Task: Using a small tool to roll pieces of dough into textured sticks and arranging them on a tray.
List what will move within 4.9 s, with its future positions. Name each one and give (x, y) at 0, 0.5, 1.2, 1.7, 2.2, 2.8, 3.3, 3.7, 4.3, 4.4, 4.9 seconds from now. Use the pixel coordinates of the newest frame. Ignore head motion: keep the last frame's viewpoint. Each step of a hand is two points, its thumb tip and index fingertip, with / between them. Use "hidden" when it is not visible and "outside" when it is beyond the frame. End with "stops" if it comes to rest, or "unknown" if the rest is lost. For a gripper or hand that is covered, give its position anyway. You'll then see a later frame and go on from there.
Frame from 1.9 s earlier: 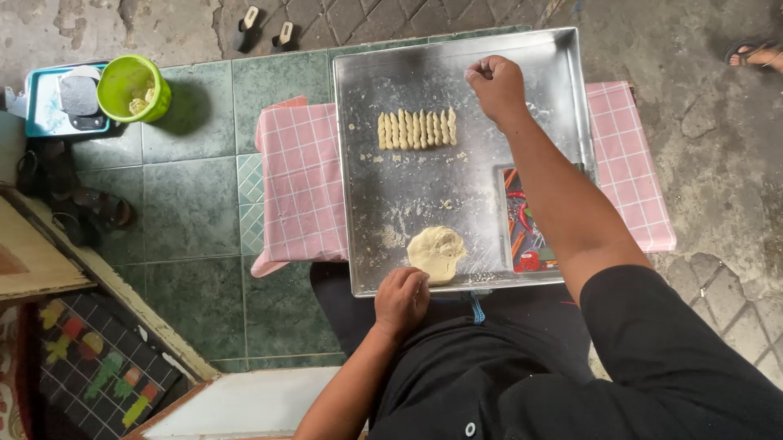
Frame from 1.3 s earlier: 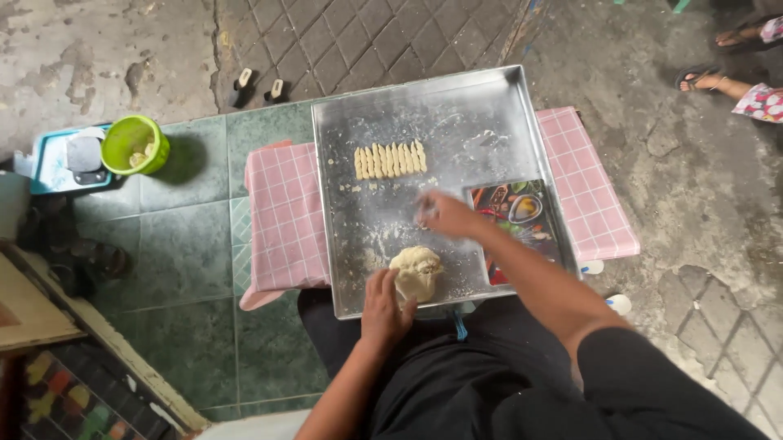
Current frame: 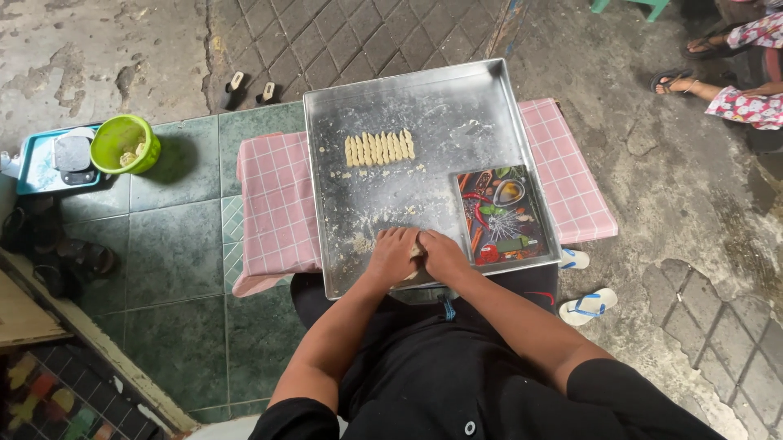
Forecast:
large lump of dough: (415, 257) (394, 257) (383, 261) (393, 254) (385, 267) (394, 260) (404, 250) (412, 241) (420, 256) (420, 254) (414, 252)
left hand: (425, 261)/(417, 234) (384, 270)/(384, 244) (382, 258)/(378, 251) (393, 270)/(385, 253) (368, 259)/(350, 235) (382, 265)/(365, 239) (420, 268)/(395, 211) (420, 259)/(402, 216) (414, 261)/(423, 236) (415, 258)/(423, 237) (432, 251)/(418, 222)
right hand: (426, 252)/(421, 247) (413, 269)/(391, 240) (381, 257)/(390, 256) (387, 258)/(394, 244) (375, 261)/(375, 256) (372, 230)/(370, 214) (396, 252)/(399, 238) (406, 245)/(401, 232) (419, 259)/(418, 243) (419, 257)/(419, 242) (452, 223)/(454, 207)

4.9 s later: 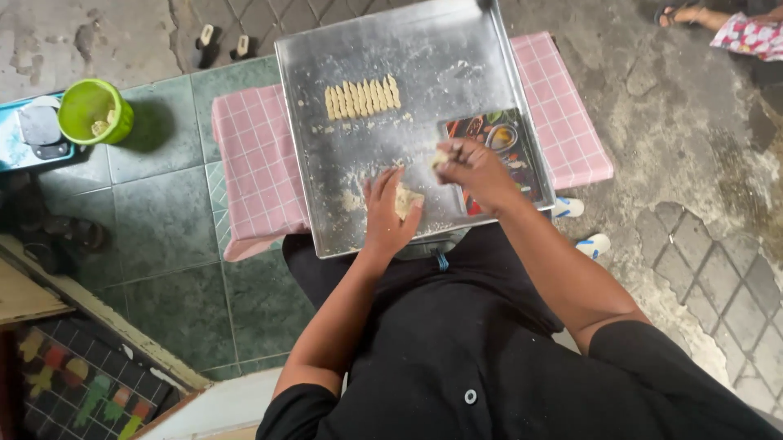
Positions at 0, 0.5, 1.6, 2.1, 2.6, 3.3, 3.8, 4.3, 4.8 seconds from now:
small piece of dough: (440, 159) hidden (421, 219) (430, 214) (424, 208) (460, 187) (488, 171) stops
left hand: (419, 199)/(404, 169) (402, 212)/(399, 197) (414, 221)/(398, 193) (399, 212)/(395, 199) (388, 207)/(384, 199) (392, 207)/(389, 200) stops
right hand: (440, 168)/(441, 151) (505, 213)/(531, 190) (417, 228)/(418, 214) (430, 217)/(427, 208) (421, 212)/(424, 194) (446, 193)/(449, 183) (424, 224)/(426, 223) (425, 225)/(427, 224) (443, 206)/(442, 202)

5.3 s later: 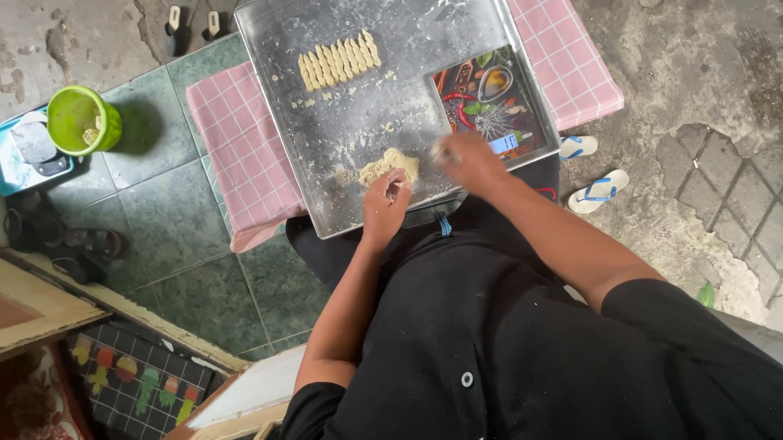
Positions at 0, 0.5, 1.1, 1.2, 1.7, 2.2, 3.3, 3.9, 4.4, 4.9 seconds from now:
small piece of dough: (439, 150) (415, 183) (459, 132) (469, 113) (469, 113) (469, 113) (413, 175) (413, 182) (474, 131) (474, 131)
left hand: (405, 184)/(401, 174) (411, 184)/(409, 177) (391, 178)/(390, 171) (389, 178)/(388, 171) (388, 179)/(385, 176) (389, 178)/(385, 175) (404, 180)/(399, 173) (407, 182)/(406, 177) (392, 176)/(390, 176) (391, 177)/(384, 183)
right hand: (437, 161)/(439, 147) (416, 191)/(416, 174) (450, 154)/(460, 132) (451, 159)/(455, 139) (432, 178)/(429, 176) (431, 178)/(429, 178) (418, 186)/(416, 168) (415, 190)/(409, 177) (430, 173)/(431, 160) (419, 193)/(421, 188)

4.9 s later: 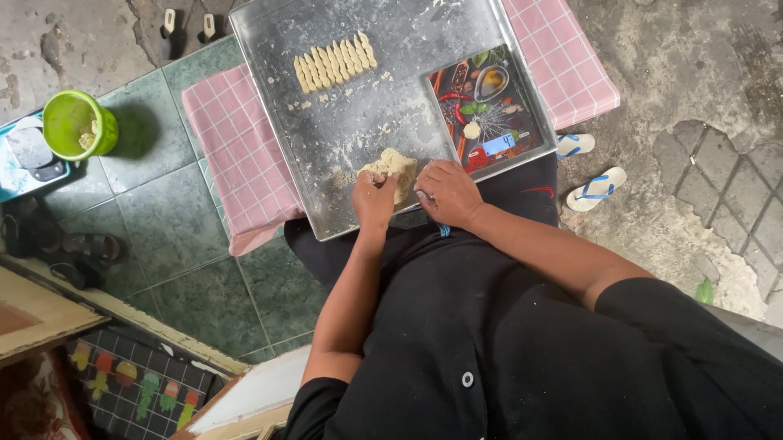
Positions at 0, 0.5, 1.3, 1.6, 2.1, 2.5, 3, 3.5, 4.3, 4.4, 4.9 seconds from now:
small piece of dough: (471, 130) (471, 130) (471, 130) (471, 130) (471, 130) (471, 130) (471, 130) (471, 130) (469, 130) (471, 132) (418, 170)
left hand: (389, 177)/(382, 183) (381, 176)/(376, 175) (376, 172)/(388, 194) (399, 178)/(400, 180) (396, 180)/(399, 167) (405, 187)/(409, 165) (403, 176)/(390, 152) (428, 219)/(423, 160) (387, 182)/(384, 169) (388, 177)/(387, 166) (416, 179)/(412, 169)
right hand: (417, 193)/(419, 188) (417, 191)/(419, 188) (418, 190)/(419, 186) (417, 191)/(419, 186) (417, 183)/(415, 177) (410, 179)/(405, 167) (408, 176)/(402, 173) (401, 207)/(415, 223) (461, 136)/(462, 118) (468, 141)/(468, 121) (417, 170)/(412, 163)

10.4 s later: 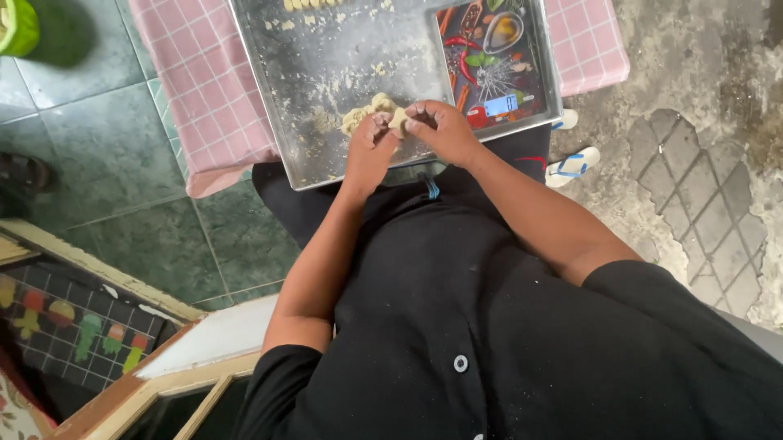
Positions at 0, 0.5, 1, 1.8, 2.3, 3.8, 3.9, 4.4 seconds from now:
left hand: (395, 128)/(393, 115) (403, 131)/(398, 120) (397, 129)/(397, 122) (397, 129)/(402, 127) (400, 133)/(396, 117) (390, 126)/(386, 112) (389, 124)/(384, 109) (399, 140)/(379, 104)
right hand: (409, 120)/(410, 113) (408, 126)/(411, 126) (408, 127)/(408, 125) (413, 130)/(412, 121) (410, 130)/(411, 119) (414, 110)/(407, 102) (417, 116)/(411, 99) (415, 134)/(418, 90)

